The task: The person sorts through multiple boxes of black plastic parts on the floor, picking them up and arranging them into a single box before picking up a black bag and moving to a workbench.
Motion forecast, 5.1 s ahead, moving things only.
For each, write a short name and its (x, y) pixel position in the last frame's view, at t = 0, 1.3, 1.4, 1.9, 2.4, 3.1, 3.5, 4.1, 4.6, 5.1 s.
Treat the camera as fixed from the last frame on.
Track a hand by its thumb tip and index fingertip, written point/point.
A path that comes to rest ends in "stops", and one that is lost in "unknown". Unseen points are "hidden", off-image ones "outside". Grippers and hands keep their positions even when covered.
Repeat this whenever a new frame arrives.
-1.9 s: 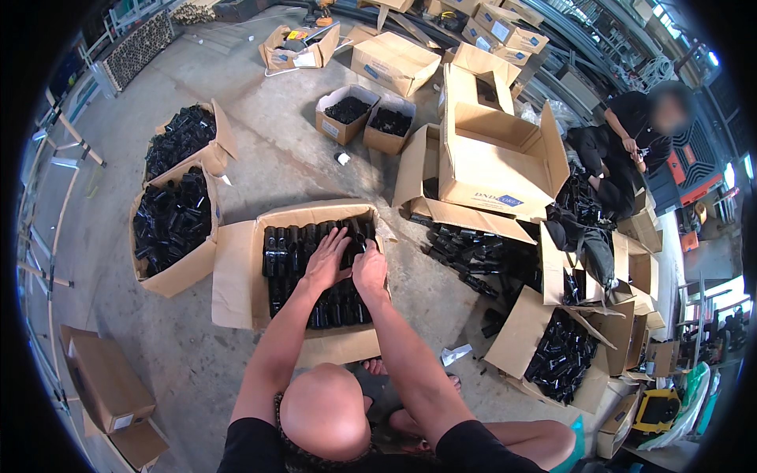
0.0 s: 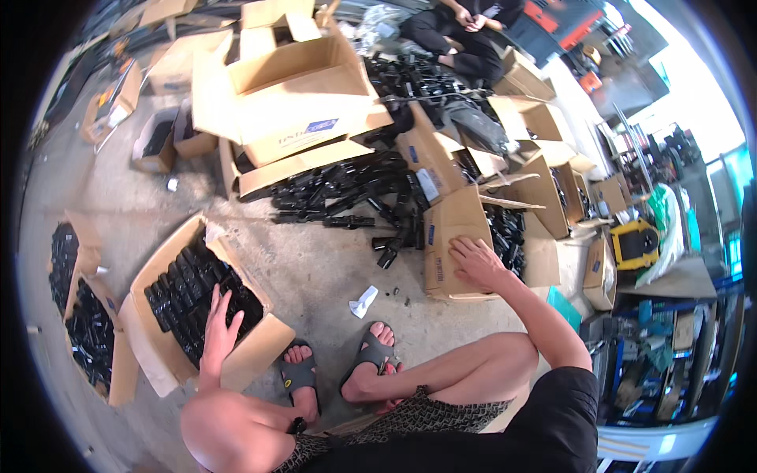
left hand: (244, 313)/(234, 290) (315, 237)/(316, 212) (329, 223)/(328, 196) (321, 265)/(313, 248) (335, 288)/(326, 268) (340, 322)/(330, 305) (347, 322)/(337, 307) (332, 207)/(322, 172) (328, 227)/(323, 202) (313, 250)/(295, 244)
right hand: (456, 270)/(451, 251) (376, 185)/(385, 171) (369, 170)/(378, 158) (361, 137)/(369, 128) (364, 174)/(371, 157) (364, 189)/(371, 182) (359, 172)/(371, 161) (353, 196)/(360, 180) (362, 225)/(361, 201) (351, 247)/(350, 214)

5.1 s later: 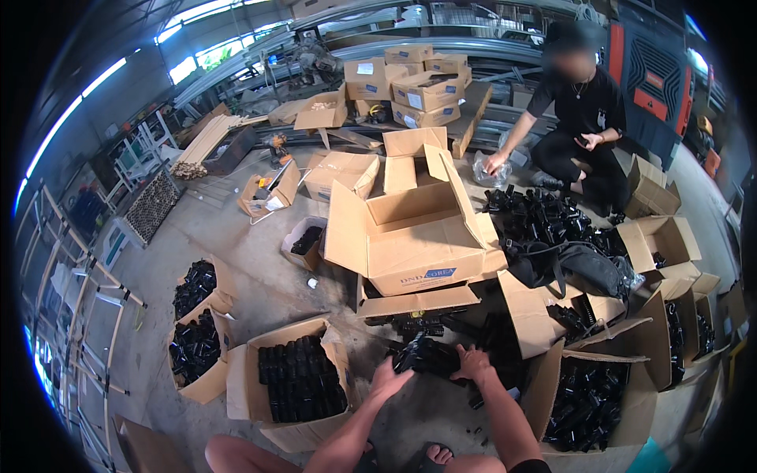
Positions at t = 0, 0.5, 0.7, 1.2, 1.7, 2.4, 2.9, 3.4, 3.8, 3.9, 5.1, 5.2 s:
bunch of black plastic pipe joints: (410, 354) (306, 402) (282, 398) (317, 379) (310, 385) (307, 386) hidden hidden hidden hidden hidden hidden
bunch of black plastic pipe joints: hidden hidden hidden hidden hidden (466, 369) (437, 367) (298, 379) (297, 380) (306, 377) hidden hidden
left hand: (408, 374)/(396, 364) (315, 402)/(319, 393) (296, 401)/(297, 398) (326, 382)/(323, 378) (322, 389)/(312, 389) (311, 385)/(305, 385) (340, 377)/(344, 375) (289, 374)/(300, 381) (295, 397)/(291, 398) (305, 404)/(296, 398) (358, 355)/(357, 336) (377, 348)/(378, 325)
right hand: (449, 379)/(458, 348) (464, 373)/(468, 345) (467, 378)/(471, 350) (464, 377)/(472, 352) (463, 377)/(471, 354) (466, 375)/(473, 350) (426, 374)/(432, 353) (291, 380)/(304, 368) (301, 390)/(307, 371) (308, 387)/(316, 372) (416, 356)/(424, 314) (419, 355)/(425, 314)

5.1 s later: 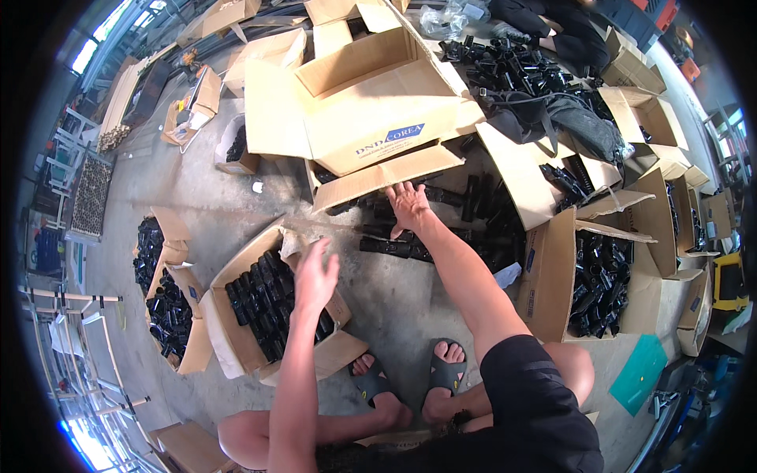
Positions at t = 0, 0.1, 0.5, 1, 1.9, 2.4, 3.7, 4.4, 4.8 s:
bunch of black plastic pipe joints: hidden hidden hidden (397, 250) (355, 271) (255, 326) (252, 335) hidden hidden
bunch of black plastic pipe joints: hidden hidden hidden (424, 218) (418, 231) (338, 279) (278, 319) hidden hidden
left hand: (328, 260)/(319, 237) (347, 243)/(340, 215) (352, 214)/(349, 198) (365, 244)/(379, 222) (354, 282)/(354, 270) (265, 340)/(257, 336) (265, 338)/(253, 331) (267, 307)/(239, 290) (415, 270)/(424, 242)
right hand: (395, 240)/(391, 188) (397, 238)/(392, 188) (402, 242)/(407, 203) (418, 231)/(432, 217) (411, 235)/(410, 232) (330, 288)/(335, 279) (275, 333)/(297, 316) (441, 263)/(445, 226) (469, 265)/(465, 226)

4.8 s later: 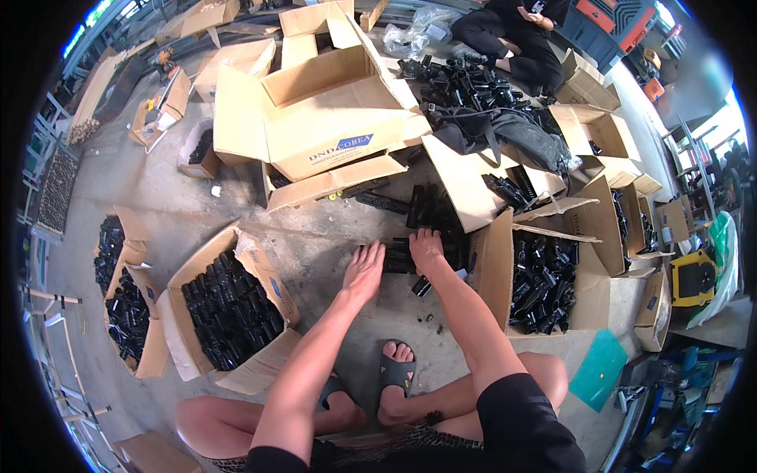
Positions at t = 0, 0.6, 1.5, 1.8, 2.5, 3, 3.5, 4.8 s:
black plastic pipe joints: (384, 258) (354, 298) (232, 317) (238, 320) hidden hidden hidden hidden
black plastic pipe joints: (423, 253) (422, 249) (263, 295) (265, 305) hidden hidden hidden hidden
black plastic pipe joint: (423, 285) (423, 285) (423, 285) (423, 285) (444, 285) (355, 290) (215, 316) hidden
black plastic pipe joint: hidden hidden hidden hidden hidden hidden (455, 244) (278, 313)
left hand: (367, 273)/(376, 247) (362, 302)/(348, 293) (246, 313)/(232, 301) (257, 314)/(245, 298) (264, 308)/(240, 291) (315, 281)/(315, 274) (228, 309)/(222, 307) (286, 308)/(289, 301)
right hand: (420, 271)/(416, 235) (423, 276)/(425, 245) (251, 309)/(275, 292) (265, 313)/(272, 305) (432, 286)/(432, 283) (343, 268)/(351, 271) (443, 257)/(449, 248) (339, 326)/(323, 312)

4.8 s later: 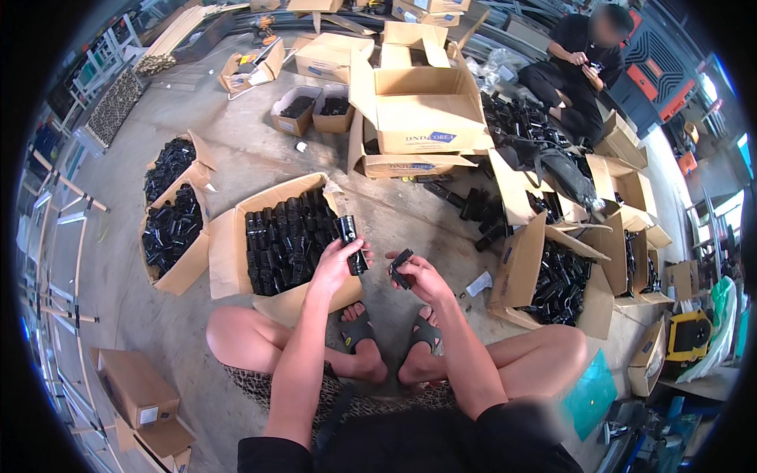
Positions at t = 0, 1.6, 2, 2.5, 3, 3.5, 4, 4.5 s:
black plastic pipe joint: (351, 245) (343, 265) (297, 258) (326, 204) hidden hidden hidden hidden
small black plastic part: (401, 268) (371, 156) (377, 131) hidden hidden hidden hidden hidden
left hand: (361, 241)/(363, 238) (344, 254)/(343, 266) (302, 251)/(303, 256) (333, 205)/(325, 193) (302, 247)/(289, 239) (298, 246)/(286, 233) (285, 224)/(277, 221) (307, 184)/(303, 175)
right hand: (401, 268)/(389, 256) (361, 154)/(362, 160) (369, 141)/(381, 130) (406, 191)/(402, 188) (472, 252)/(468, 237) (493, 321)/(474, 310) (524, 342)/(503, 329) (549, 361)/(527, 346)

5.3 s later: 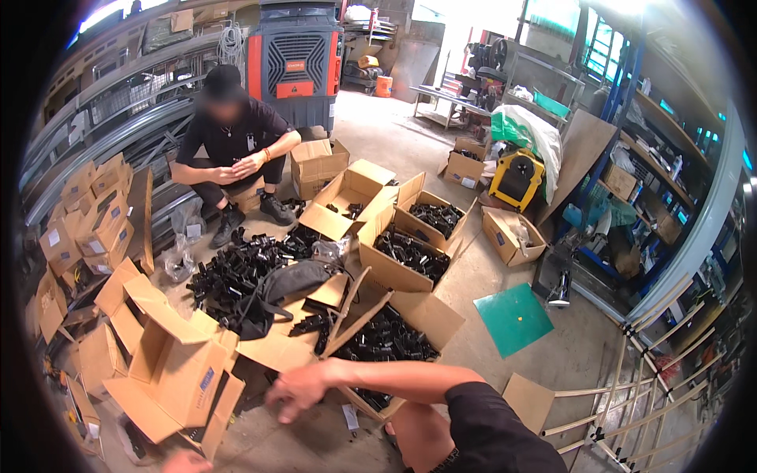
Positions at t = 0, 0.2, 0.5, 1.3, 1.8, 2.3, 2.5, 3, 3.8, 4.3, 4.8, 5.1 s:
black zippered bag with cable: (293, 281) (293, 281) (293, 281) (293, 281) (295, 279) (300, 285) (309, 280) (290, 161) (587, 114) (538, 86) (504, 74) (498, 85)
black fabric pouch with straps: (253, 318) (253, 318) (253, 318) (253, 318) (253, 318) (252, 314) (241, 301) (237, 217) (557, 190) (525, 128) (461, 89) (468, 101)
left hand: (209, 462)/(203, 458) outside outside (259, 427)/(257, 430) (232, 329)/(229, 329) (236, 333)/(232, 335) (229, 322)/(225, 327) (207, 259)/(204, 262) (543, 199)/(550, 207) (517, 133)/(522, 141) (468, 102)/(469, 105) (459, 108)/(458, 110)
right hand: (292, 419)/(278, 402) (379, 391)/(378, 383) (551, 454)/(555, 461) (429, 338)/(430, 350) (294, 277)/(319, 300) (301, 295)/(306, 299) (304, 293)/(315, 299) (290, 182)/(299, 196) (580, 127)/(591, 140) (540, 98)/(549, 107) (507, 83)/(509, 89) (499, 94)/(503, 97)

